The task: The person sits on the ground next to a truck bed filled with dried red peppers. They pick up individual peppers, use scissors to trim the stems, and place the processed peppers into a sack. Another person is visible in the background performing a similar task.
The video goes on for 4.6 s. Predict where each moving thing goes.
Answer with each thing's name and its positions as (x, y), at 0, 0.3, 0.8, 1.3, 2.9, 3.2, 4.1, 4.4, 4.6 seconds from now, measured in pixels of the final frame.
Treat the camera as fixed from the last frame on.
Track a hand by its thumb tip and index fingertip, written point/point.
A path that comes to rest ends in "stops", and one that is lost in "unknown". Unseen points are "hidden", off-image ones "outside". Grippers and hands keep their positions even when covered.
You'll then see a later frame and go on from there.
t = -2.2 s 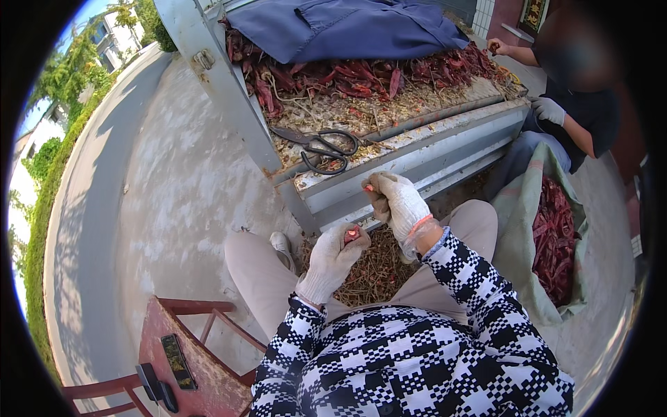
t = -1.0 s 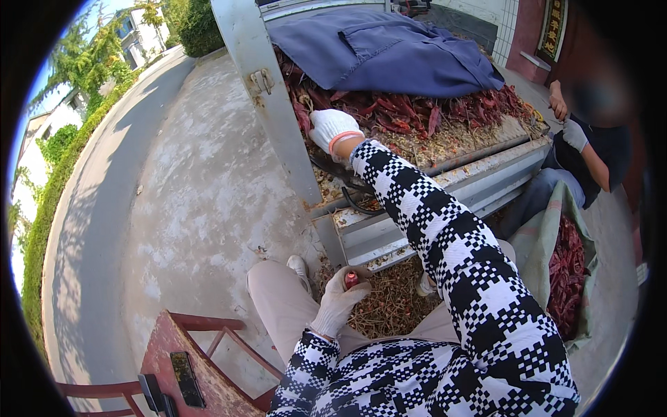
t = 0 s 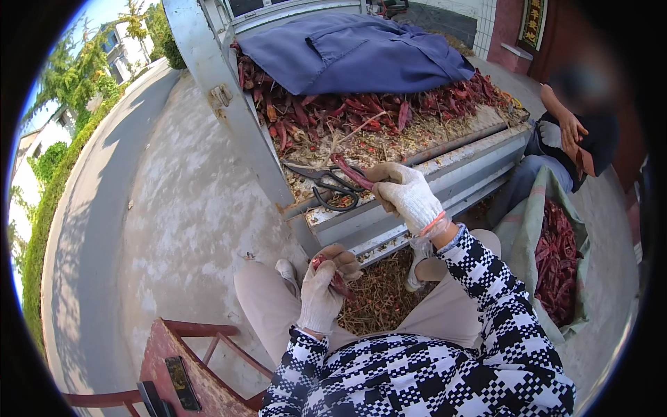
black metal scissors: (325, 180) (325, 180) (325, 180) (325, 180) (327, 176) (375, 209) (393, 275) stops
dried red pepper: (329, 275) (330, 259) (334, 255) (342, 265) (338, 266) (328, 265) (336, 268) stops
long dried red pepper: (353, 174) (345, 230) (357, 278) (354, 292) (354, 263) (345, 264) (353, 271) (351, 299) (352, 302)
left hand: (327, 263)/(336, 249) (328, 241)/(336, 225) (350, 257)/(350, 246) (358, 271)/(362, 255) (358, 269)/(357, 258) (348, 268)/(347, 259) (358, 279)/(355, 262) (358, 279)/(357, 265) (360, 280)/(360, 266)
right hand: (376, 185)/(366, 174) (368, 253)/(360, 239) (354, 252)/(346, 240) (359, 260)/(353, 254) (350, 184)/(355, 180) (395, 230)/(400, 219) (403, 295)/(415, 265) (402, 296)/(412, 273) (405, 295)/(415, 276)

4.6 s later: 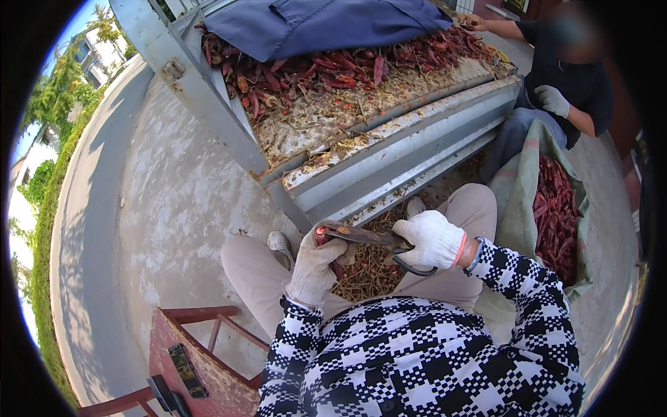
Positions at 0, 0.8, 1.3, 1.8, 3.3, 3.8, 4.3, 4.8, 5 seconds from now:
black metal scissors: (379, 240) (298, 134) (299, 138) (299, 138) (299, 138) (299, 138) (298, 139) (329, 136) (362, 182)
dried red pepper: (322, 235) (312, 238) (300, 242) (295, 243) (281, 240) (284, 236) (289, 231) (291, 233) (295, 231)
long dried red pepper: (338, 268) (325, 238) (312, 241) (308, 245) (296, 237) (299, 232) (306, 235) (309, 240) (312, 240)
short dried red pepper: hidden hidden hidden hidden hidden (328, 163) (306, 216) stops
left hand: (343, 243)/(342, 229) (341, 251)/(332, 236) (327, 252)/(322, 242) (318, 251)/(315, 244) (312, 243)/(303, 218) (317, 242)/(297, 200) (316, 231)/(315, 213) (315, 228)/(316, 215) (319, 226)/(320, 215)
right hand: (394, 255)/(403, 235) (314, 139)/(329, 131) (271, 105)/(274, 103) (290, 99)/(286, 101) (311, 96)/(312, 95) (349, 150)/(349, 146) (326, 161)/(326, 149) (353, 143)/(359, 138) (380, 198)/(383, 178)

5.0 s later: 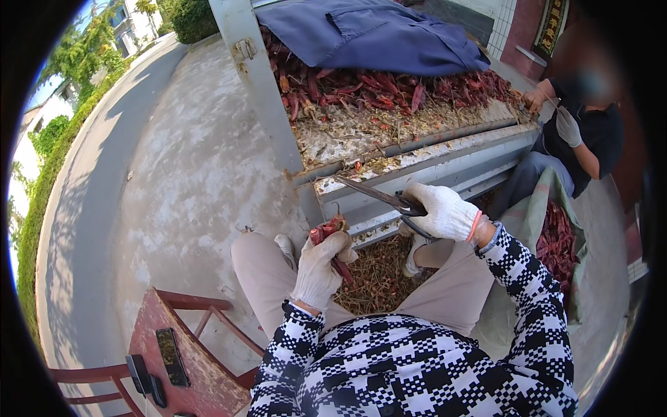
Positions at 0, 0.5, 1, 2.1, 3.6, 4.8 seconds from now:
black metal scissors: (390, 200) (383, 228) (389, 234) (341, 140) stops
dried red pepper: (317, 236) (321, 238) (325, 241) (332, 238) hidden hidden
long dried red pepper: (331, 247) (341, 265) (342, 269) (341, 240) hidden hidden
short dried red pepper: (335, 224) (337, 235) (340, 238) (343, 229) hidden hidden
left hand: (342, 235)/(343, 225) (349, 241)/(350, 225) (350, 245)/(352, 235) (301, 222)/(343, 218) (350, 228)/(381, 222) (360, 233)/(362, 222)
right hand: (402, 218)/(407, 200) (394, 256)/(407, 224) (400, 252)/(417, 235) (335, 257)/(341, 207) (486, 166)/(486, 158) (363, 223)/(365, 217)

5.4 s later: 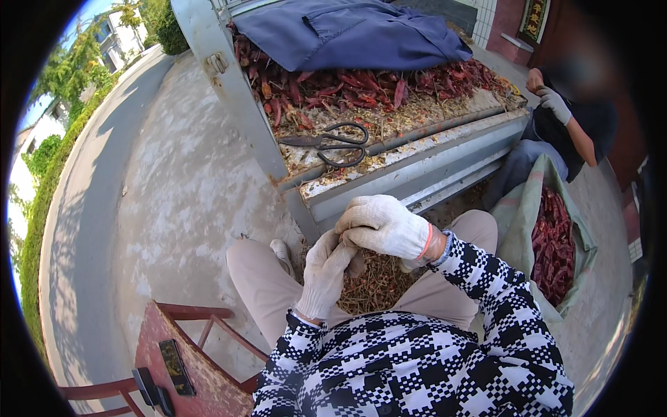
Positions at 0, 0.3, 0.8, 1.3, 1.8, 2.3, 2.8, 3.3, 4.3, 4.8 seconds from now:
black metal scissors: (324, 143) (324, 143) (324, 143) (375, 180) (380, 232) (385, 239) (355, 159) (330, 146) stops
left hand: (350, 240)/(356, 232) (353, 244)/(360, 239) (345, 234)/(358, 234) (336, 235)/(349, 233) (350, 240)/(356, 231) (348, 242)/(358, 238) (344, 241)/(354, 239) (339, 246)/(348, 243) (350, 239)/(359, 232) (359, 247)/(364, 241)
right hand: (349, 235)/(343, 230) (351, 225)/(347, 233) (348, 150)/(346, 136) (384, 197)/(395, 186) (393, 262)/(406, 229) (396, 256)/(408, 239) (371, 172)/(387, 160) (318, 123)/(328, 118) (366, 238)/(363, 231) (355, 240)/(349, 234)

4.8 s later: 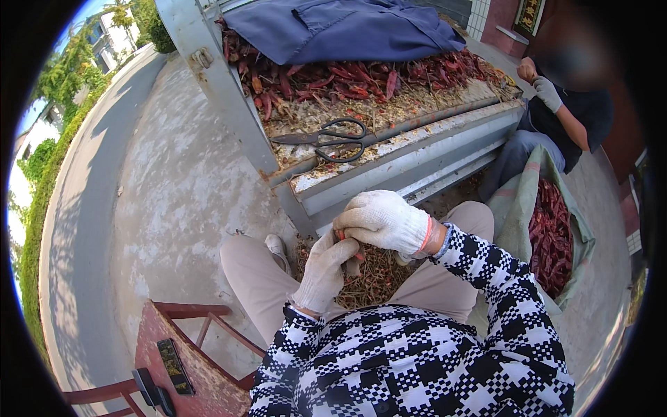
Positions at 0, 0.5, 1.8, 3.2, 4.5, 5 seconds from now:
small orange-red pepper: hidden hidden (306, 237) (328, 238) (527, 199) hidden
small dried red pepper: (350, 245) (348, 238) (312, 236) (335, 239) (526, 203) hidden
curved dried red pepper: hidden hidden (321, 99) (350, 229) (526, 207) hidden
left hand: (352, 241)/(358, 235) (354, 248)/(361, 244) (321, 241)/(325, 236) (347, 234)/(355, 237) (406, 216)/(419, 209) (364, 225)/(381, 222)
right hand: (348, 234)/(341, 228) (357, 218)/(349, 224) (341, 95)/(344, 91) (357, 215)/(349, 221) (551, 193)/(546, 184) (438, 221)/(435, 217)

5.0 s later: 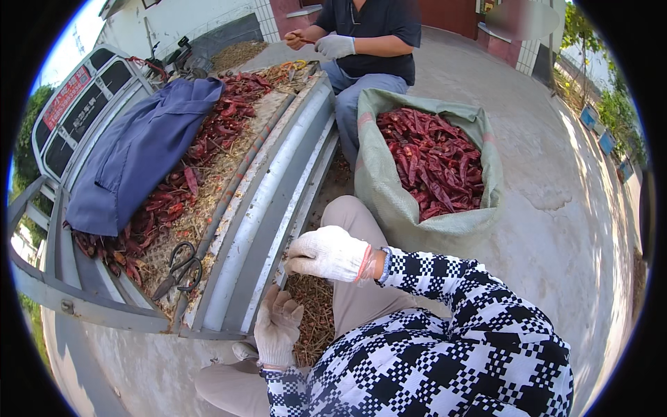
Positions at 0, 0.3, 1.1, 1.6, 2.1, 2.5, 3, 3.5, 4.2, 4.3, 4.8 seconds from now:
small dark red pepper: hidden hidden (179, 204) (223, 296) (235, 309) (240, 310) (251, 315) (263, 310) (250, 325) (254, 320) (239, 332)
left hand: (263, 301)/(277, 285) (271, 305)/(277, 290) (274, 315)/(276, 302) (230, 307)/(221, 293) (236, 313)/(240, 299) (240, 312)/(250, 299) (258, 316)/(266, 308) (268, 315)/(275, 311) (266, 319)/(268, 313) (268, 320)/(269, 315) (248, 326)/(251, 315)
right hand: (302, 261)/(299, 257) (195, 223)/(195, 216) (185, 198)/(185, 198) (225, 290)/(227, 289) (235, 297)/(224, 292) (237, 306)/(231, 299) (245, 308)/(247, 312) (256, 299)/(261, 311) (231, 251)/(229, 249) (196, 224)/(191, 223) (169, 220)/(162, 219)

